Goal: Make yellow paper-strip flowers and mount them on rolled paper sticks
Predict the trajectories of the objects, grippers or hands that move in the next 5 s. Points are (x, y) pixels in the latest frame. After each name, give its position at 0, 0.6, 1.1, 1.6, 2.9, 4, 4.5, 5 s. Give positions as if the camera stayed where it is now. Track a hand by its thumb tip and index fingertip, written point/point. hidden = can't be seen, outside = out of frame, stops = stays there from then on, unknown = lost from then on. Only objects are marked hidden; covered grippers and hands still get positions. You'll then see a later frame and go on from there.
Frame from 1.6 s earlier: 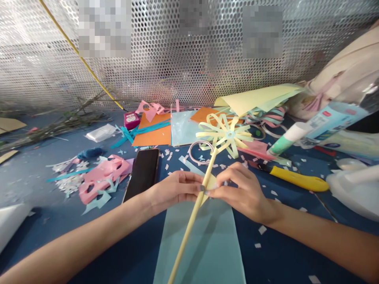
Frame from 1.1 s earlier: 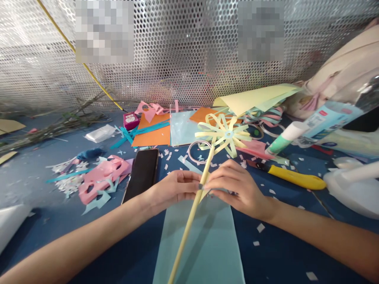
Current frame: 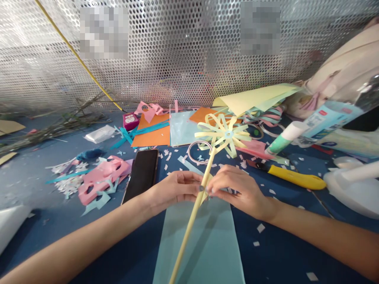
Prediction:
rolled yellow paper stick: (193, 215) (193, 215) (193, 215) (193, 215) (189, 225) (183, 210) (180, 206) (180, 206)
left hand: (204, 188)/(208, 184) (206, 191)/(208, 185) (206, 191)/(210, 186) (205, 190)/(209, 185) (212, 205)/(209, 187) (201, 205)/(202, 213) (199, 203)/(205, 208) (200, 203)/(205, 208)
right hand: (212, 191)/(214, 195) (213, 193)/(215, 197) (212, 194)/(215, 197) (213, 193)/(216, 195) (226, 190)/(217, 192) (217, 206)/(220, 210) (225, 232)/(218, 229) (221, 227)/(214, 228)

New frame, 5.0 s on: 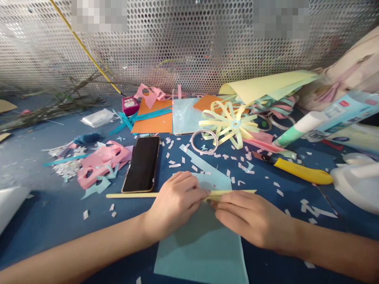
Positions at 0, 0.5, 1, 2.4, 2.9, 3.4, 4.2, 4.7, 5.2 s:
right hand: (224, 216)/(216, 217) (242, 223)/(233, 226) (220, 206)/(215, 212) (220, 203)/(217, 213) (218, 203)/(218, 214) (218, 202)/(218, 214) (219, 202)/(212, 206) (215, 196)/(215, 202) (214, 196)/(216, 202)

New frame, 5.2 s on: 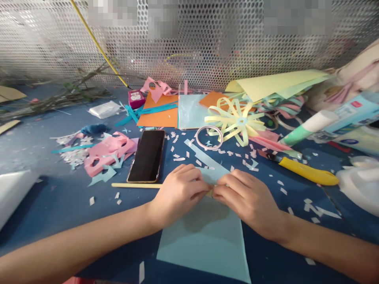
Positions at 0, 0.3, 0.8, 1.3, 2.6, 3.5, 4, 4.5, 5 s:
right hand: (218, 189)/(220, 196) (218, 191)/(217, 194) (216, 189)/(219, 195) (219, 191)/(218, 196) (223, 193)/(220, 205) (220, 194)/(218, 202) (221, 193)/(215, 193) (218, 194)/(219, 197) (296, 203)/(282, 201)

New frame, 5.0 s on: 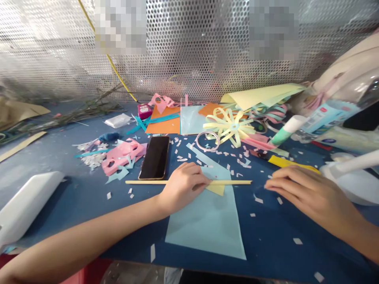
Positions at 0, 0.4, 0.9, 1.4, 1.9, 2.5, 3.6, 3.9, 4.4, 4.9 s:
rolled yellow paper stick: (188, 182) (191, 182) (192, 180) (192, 179) (192, 179) (192, 179) (190, 180) (191, 177) (195, 172) (205, 169)
left hand: (207, 180)/(211, 184) (208, 180)/(211, 184) (207, 179)/(213, 181) (205, 177)/(213, 184) (206, 176)/(214, 183) (206, 177)/(214, 183) (208, 177)/(210, 178) (211, 177)/(213, 178) (216, 170)/(215, 173) (217, 174)/(217, 174)
right hand: (278, 187)/(267, 187) (243, 189)/(237, 190) (237, 202)/(230, 194) (239, 202)/(229, 193) (241, 200)/(229, 192) (238, 198)/(227, 191) (231, 195)/(216, 178) (234, 182)/(224, 174) (228, 172)/(222, 172) (234, 167)/(221, 168)

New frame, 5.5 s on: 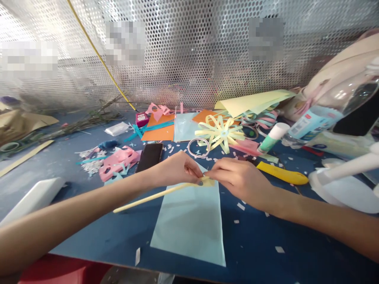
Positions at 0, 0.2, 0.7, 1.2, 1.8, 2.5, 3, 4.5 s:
rolled yellow paper stick: (184, 186) (184, 186) (191, 182) (194, 178) (191, 176) (192, 165) (182, 158) (252, 141)
left hand: (201, 184)/(204, 183) (201, 186)/(204, 187) (210, 181)/(213, 179) (210, 181)/(214, 181) (210, 176)/(215, 179) (210, 164)/(213, 169) (198, 166)/(212, 160) (226, 138)/(236, 121)
right hand: (217, 174)/(206, 178) (218, 179)/(206, 179) (222, 170)/(220, 177) (220, 172)/(220, 176) (224, 169)/(221, 173) (226, 153)/(222, 142) (229, 182)/(228, 190) (298, 186)/(282, 185)

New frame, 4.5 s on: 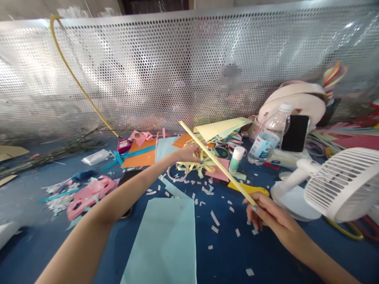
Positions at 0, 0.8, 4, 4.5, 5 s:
rolled yellow paper stick: (219, 165) (222, 158) (169, 130) (162, 138) (162, 139)
right hand: (255, 204)/(246, 204) (253, 198)/(247, 195) (196, 151)/(193, 155) (196, 157)/(193, 159) (197, 158)/(192, 158)

